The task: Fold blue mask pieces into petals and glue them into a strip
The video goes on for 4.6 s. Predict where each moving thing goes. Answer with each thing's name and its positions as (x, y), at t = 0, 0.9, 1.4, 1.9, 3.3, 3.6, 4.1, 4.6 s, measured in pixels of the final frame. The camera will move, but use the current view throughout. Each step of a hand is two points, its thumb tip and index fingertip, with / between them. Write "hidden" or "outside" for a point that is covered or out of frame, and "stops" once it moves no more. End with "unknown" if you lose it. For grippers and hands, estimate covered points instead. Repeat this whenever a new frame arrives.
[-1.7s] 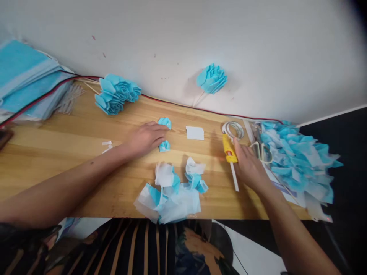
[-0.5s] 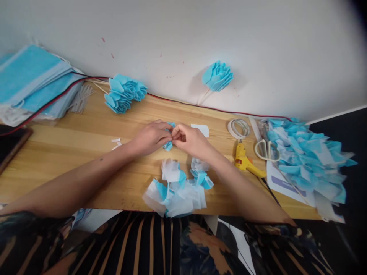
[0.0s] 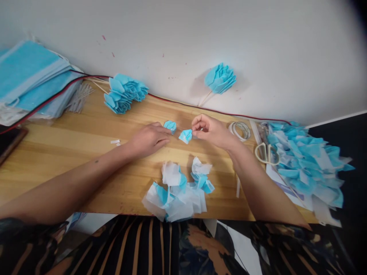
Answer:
folded blue mask petal: (186, 136) (177, 130) (176, 130) stops
right hand: (193, 135)/(193, 127) (182, 128)/(181, 125) (181, 127)/(174, 127) (182, 128)/(172, 128) (184, 124)/(175, 123) (182, 123)/(173, 122) (178, 125)/(169, 124) (185, 123)/(173, 117)

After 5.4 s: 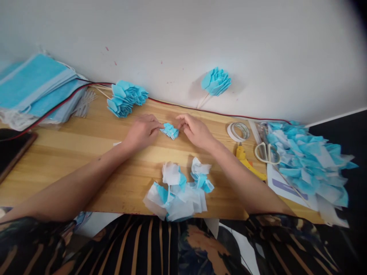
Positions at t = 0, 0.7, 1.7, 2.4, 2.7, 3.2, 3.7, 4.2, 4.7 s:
white rectangular mask piece: (203, 135) (203, 135) (203, 135) (203, 135) (203, 135) (203, 135) (200, 137) (212, 149) (212, 149)
left hand: (158, 127)/(164, 129) (153, 125)/(158, 122) (125, 128)/(131, 123) (123, 155)/(129, 142) (155, 185)/(170, 167) (170, 191)/(190, 174) (168, 135)/(171, 129) (166, 134)/(168, 134) (162, 133)/(165, 134)
right hand: (186, 127)/(175, 120) (205, 130)/(197, 119) (177, 128)/(176, 107) (218, 146)/(206, 143) unknown

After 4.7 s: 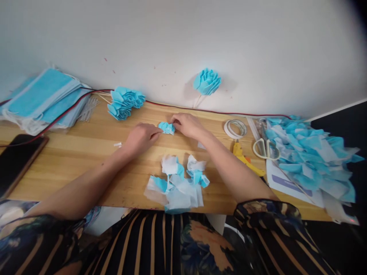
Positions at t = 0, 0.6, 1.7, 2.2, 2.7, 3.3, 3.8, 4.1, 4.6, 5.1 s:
folded blue mask petal: (170, 129) (171, 131) (171, 131) (171, 131) (171, 131) (171, 131) (171, 131) (171, 131) (173, 125) (164, 137)
blue petal strip: (164, 127) (164, 129) (164, 129) (164, 129) (164, 129) (164, 129) (164, 129) (164, 129) (165, 123) (156, 140)
white rectangular mask piece: (202, 145) (202, 145) (202, 145) (202, 145) (254, 114) (183, 138) (197, 136) (198, 137) stops
left hand: (159, 133)/(162, 134) (163, 140)/(164, 143) (164, 143)/(164, 146) (164, 142)/(164, 145) (165, 143)/(164, 147) (164, 142)/(166, 142) (164, 143)/(167, 142) (164, 143)/(167, 143) (150, 112)/(153, 124) (163, 132)/(162, 136)
right hand: (176, 124)/(170, 124) (189, 126)/(182, 123) (195, 137)/(185, 131) (215, 134)/(211, 129) (260, 113)/(258, 112) (192, 120)/(185, 116) (206, 133)/(198, 131) (185, 127)/(180, 123) (179, 121)/(176, 120) (168, 131)/(161, 125)

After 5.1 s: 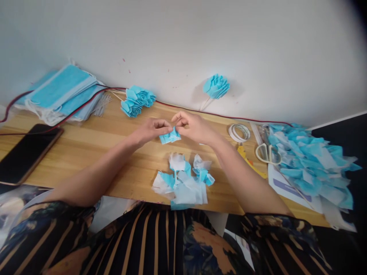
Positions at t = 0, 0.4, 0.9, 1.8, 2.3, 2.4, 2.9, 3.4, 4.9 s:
folded blue mask petal: (174, 135) (171, 130) (172, 130) (175, 137) (173, 138) (173, 138) (172, 137) (174, 128) (174, 126)
blue petal strip: (166, 137) (164, 134) (165, 134) (167, 140) (165, 140) (165, 140) (164, 139) (167, 130) (168, 124)
small blue mask piece: (209, 180) (209, 180) (209, 180) (209, 180) (209, 180) (209, 180) (209, 180) (209, 180) (216, 176)
left hand: (175, 130)/(172, 134) (173, 126)/(168, 128) (173, 125)/(169, 129) (176, 132)/(172, 136) (176, 132)/(173, 135) (176, 132)/(173, 135) (174, 130)/(171, 133) (175, 122)/(173, 125) (193, 193)/(202, 178)
right hand: (178, 129)/(172, 123) (183, 130)/(176, 126) (251, 119)/(247, 111) (180, 136)/(172, 124) (177, 136)/(169, 121) (177, 136)/(169, 121) (184, 133)/(181, 121) (232, 155)/(227, 144) (216, 178)/(211, 162)

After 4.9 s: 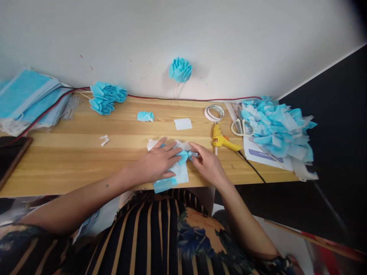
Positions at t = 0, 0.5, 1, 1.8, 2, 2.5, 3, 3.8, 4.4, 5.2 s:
small blue mask piece: (193, 155) (201, 163) (194, 149) (169, 128) (168, 128) (166, 126) (167, 129) stops
left hand: (175, 174)/(181, 160) (173, 171)/(178, 157) (177, 154)/(181, 149) (164, 129)/(161, 134) (165, 130)/(162, 134) (160, 121)/(158, 129) (163, 126)/(161, 131) (165, 130)/(163, 133) (163, 127)/(161, 132) (166, 125)/(164, 131)
right hand: (194, 156)/(187, 144) (200, 161)/(192, 150) (195, 149)/(192, 143) (179, 129)/(174, 124) (174, 127)/(169, 127) (172, 123)/(173, 127) (175, 125)/(171, 116) (173, 129)/(170, 120) (180, 119)/(177, 115) (175, 128)/(170, 121)

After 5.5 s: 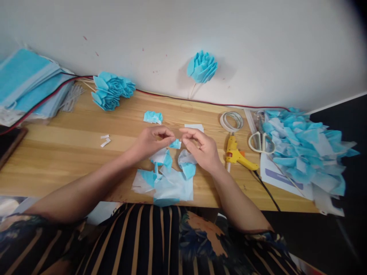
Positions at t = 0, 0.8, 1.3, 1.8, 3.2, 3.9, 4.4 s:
small blue mask piece: (175, 144) (176, 143) (175, 140) (176, 140) (181, 134) (181, 144) (182, 142)
left hand: (176, 138)/(172, 142) (174, 137)/(171, 142) (173, 135)/(169, 140) (173, 136)/(171, 140) (178, 139)/(173, 142) (175, 146)/(174, 147) (177, 138)/(174, 141)
right hand: (185, 140)/(179, 131) (186, 139)/(184, 145) (184, 138)/(183, 145) (185, 139)/(185, 145) (181, 140)/(180, 127) (183, 145)/(178, 133) (185, 140)/(179, 130)

